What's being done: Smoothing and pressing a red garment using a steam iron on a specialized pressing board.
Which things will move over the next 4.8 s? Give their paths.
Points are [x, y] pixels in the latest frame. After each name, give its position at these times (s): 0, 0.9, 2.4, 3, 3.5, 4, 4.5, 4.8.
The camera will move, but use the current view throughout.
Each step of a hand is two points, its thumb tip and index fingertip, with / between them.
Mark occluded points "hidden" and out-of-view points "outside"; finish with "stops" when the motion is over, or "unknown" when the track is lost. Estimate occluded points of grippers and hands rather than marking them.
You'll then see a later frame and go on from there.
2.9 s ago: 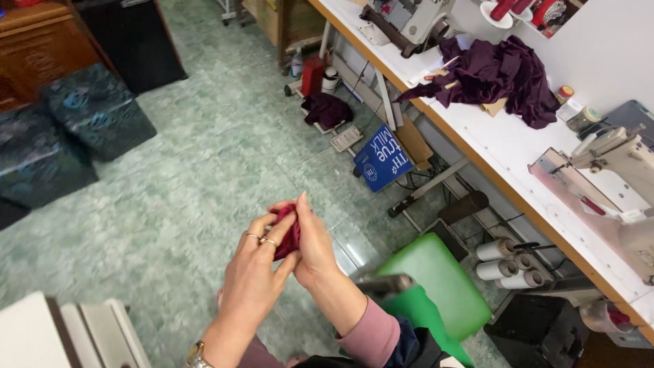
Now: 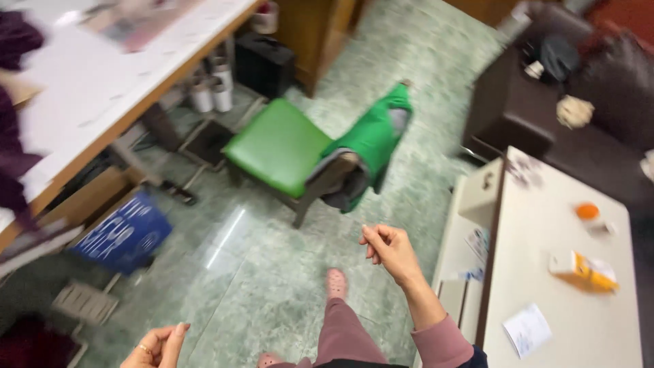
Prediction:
left hand: [194, 312]/[201, 317] [394, 73]/[395, 73] outside outside outside outside outside outside
right hand: [363, 228]/[368, 251] [501, 65]/[492, 67] outside outside outside outside outside outside

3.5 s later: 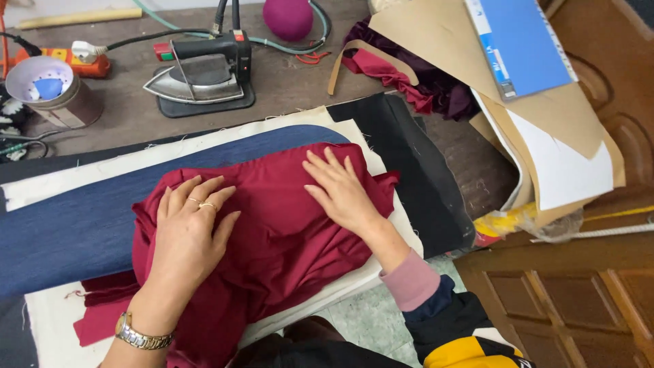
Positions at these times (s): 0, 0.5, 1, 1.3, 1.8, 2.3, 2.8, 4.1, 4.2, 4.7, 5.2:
red garment: [261, 235] [286, 236] [273, 234] [251, 244] [248, 246] [262, 247] [258, 249] [265, 249] [257, 246] [270, 247] [251, 242]
left hand: [235, 217]/[230, 191] [309, 207]/[288, 165] [269, 196]/[238, 162] [189, 188]/[152, 196] [200, 181]/[192, 188] [241, 194]/[242, 199] [209, 211]/[198, 217] [241, 198]/[201, 187] [212, 193]/[182, 184] [281, 212]/[240, 166] [305, 200]/[273, 162]
right hand: [308, 188]/[301, 164] [296, 183]/[287, 152] [286, 192]/[277, 155] [253, 219]/[235, 181] [254, 221]/[228, 192] [253, 221]/[235, 193] [254, 222]/[236, 194] [255, 223]/[235, 191] [255, 223]/[234, 190] [264, 212]/[242, 187] [292, 198]/[280, 161]

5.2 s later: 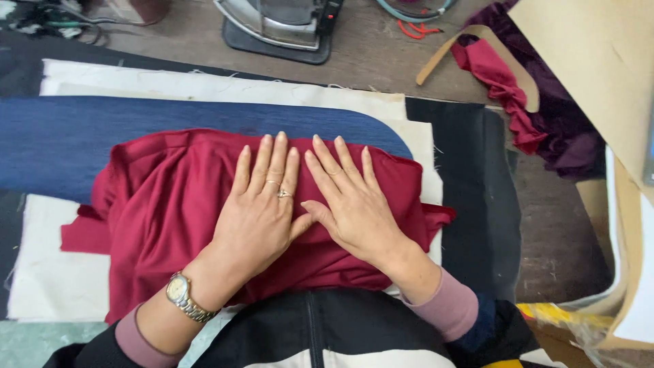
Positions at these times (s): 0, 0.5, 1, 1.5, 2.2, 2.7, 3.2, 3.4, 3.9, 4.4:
red garment: [245, 225] [235, 220] [236, 220] [241, 220] [239, 219] [250, 207] [250, 207] [250, 207] [239, 223] [234, 221]
left hand: [319, 212]/[299, 151] [339, 206]/[325, 147] [337, 200]/[326, 145] [351, 196]/[346, 139] [355, 199]/[347, 143] [365, 287]/[352, 286] [355, 307]/[354, 294] [364, 305]/[370, 288] [354, 219]/[351, 156] [353, 212]/[345, 152]
right hand: [303, 206]/[307, 153] [332, 203]/[339, 151] [340, 196]/[343, 148] [343, 190]/[347, 144] [351, 185]/[361, 138] [362, 287]/[366, 274] [350, 303]/[348, 284] [349, 301]/[350, 281] [357, 202]/[354, 160] [352, 196]/[358, 149]

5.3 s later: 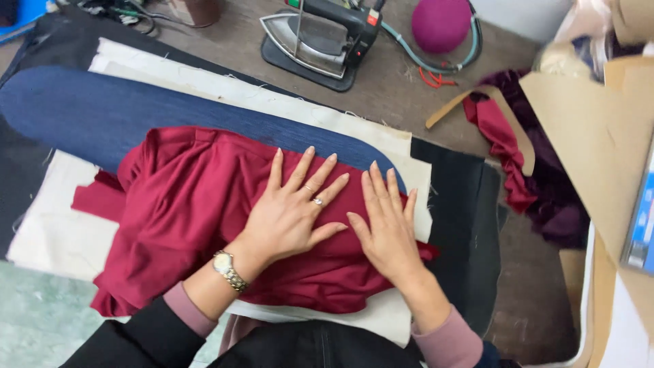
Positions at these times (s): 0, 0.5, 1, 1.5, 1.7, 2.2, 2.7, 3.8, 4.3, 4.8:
red garment: [240, 220] [241, 223] [239, 214] [239, 212] [241, 213] [244, 216] [241, 217] [241, 206] stops
steam iron: [317, 43] [317, 43] [317, 43] [317, 43] [317, 43] [317, 43] [317, 43] [317, 43] [307, 34] [308, 45]
left hand: [342, 228]/[348, 176] [346, 222]/[349, 174] [343, 222]/[345, 168] [343, 222]/[346, 169] [344, 225]/[344, 167] [345, 226]/[346, 168] [345, 226]/[345, 168] [312, 191]/[325, 185] unknown
right hand: [350, 215]/[363, 174] [351, 217]/[362, 173] [349, 212]/[359, 170] [350, 214]/[361, 169] [336, 225]/[344, 177] [342, 226]/[349, 176] [351, 220]/[362, 172] [360, 36]/[361, 14] [292, 7]/[310, 15] [285, 22]/[318, 24]

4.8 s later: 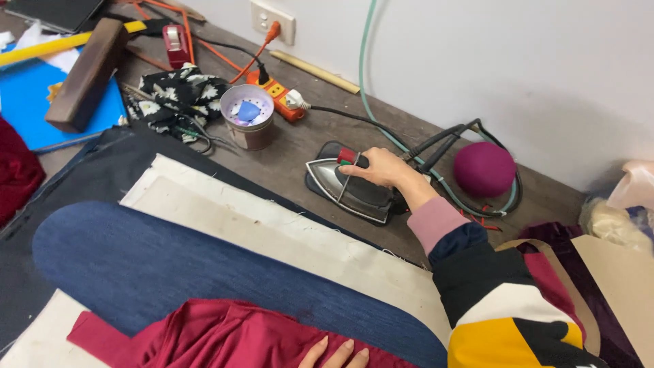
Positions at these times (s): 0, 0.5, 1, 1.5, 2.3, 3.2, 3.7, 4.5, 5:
steam iron: [356, 186] [358, 186] [362, 195] [402, 283] [390, 277] [468, 346] [454, 331] [450, 336] [447, 329]
left hand: outside/[374, 357] outside outside outside outside outside outside outside [429, 285]/[446, 261]
right hand: [339, 170]/[370, 174] [338, 163]/[367, 153] [348, 180]/[382, 189] [403, 290]/[424, 280] [389, 280]/[413, 282] [473, 346]/[498, 354] [462, 333]/[489, 341] [455, 338]/[484, 347] [452, 333]/[477, 338]

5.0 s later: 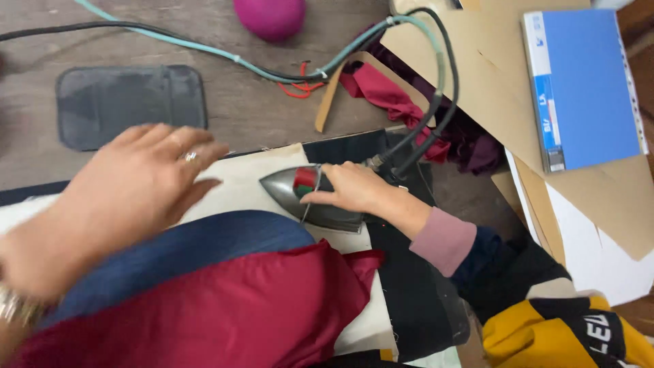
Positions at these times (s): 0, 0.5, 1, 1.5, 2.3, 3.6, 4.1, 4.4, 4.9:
steam iron: [312, 196] [382, 184] [383, 183] [376, 189] [237, 185] [264, 192] stops
left hand: [219, 187]/[222, 150] [291, 193]/[304, 190] [305, 213]/[335, 190] [306, 189]/[323, 161] [197, 351]/[177, 306] [223, 356]/[197, 318] [223, 358]/[195, 320] [222, 362]/[194, 324] [218, 367]/[191, 329]
right hand: [302, 202]/[329, 189] [380, 180]/[405, 175] [387, 179]/[404, 181] [383, 202]/[400, 192] [222, 198]/[259, 176] [264, 216]/[257, 206] [265, 210]/[273, 204] [266, 215]/[262, 202] [266, 206]/[269, 192]

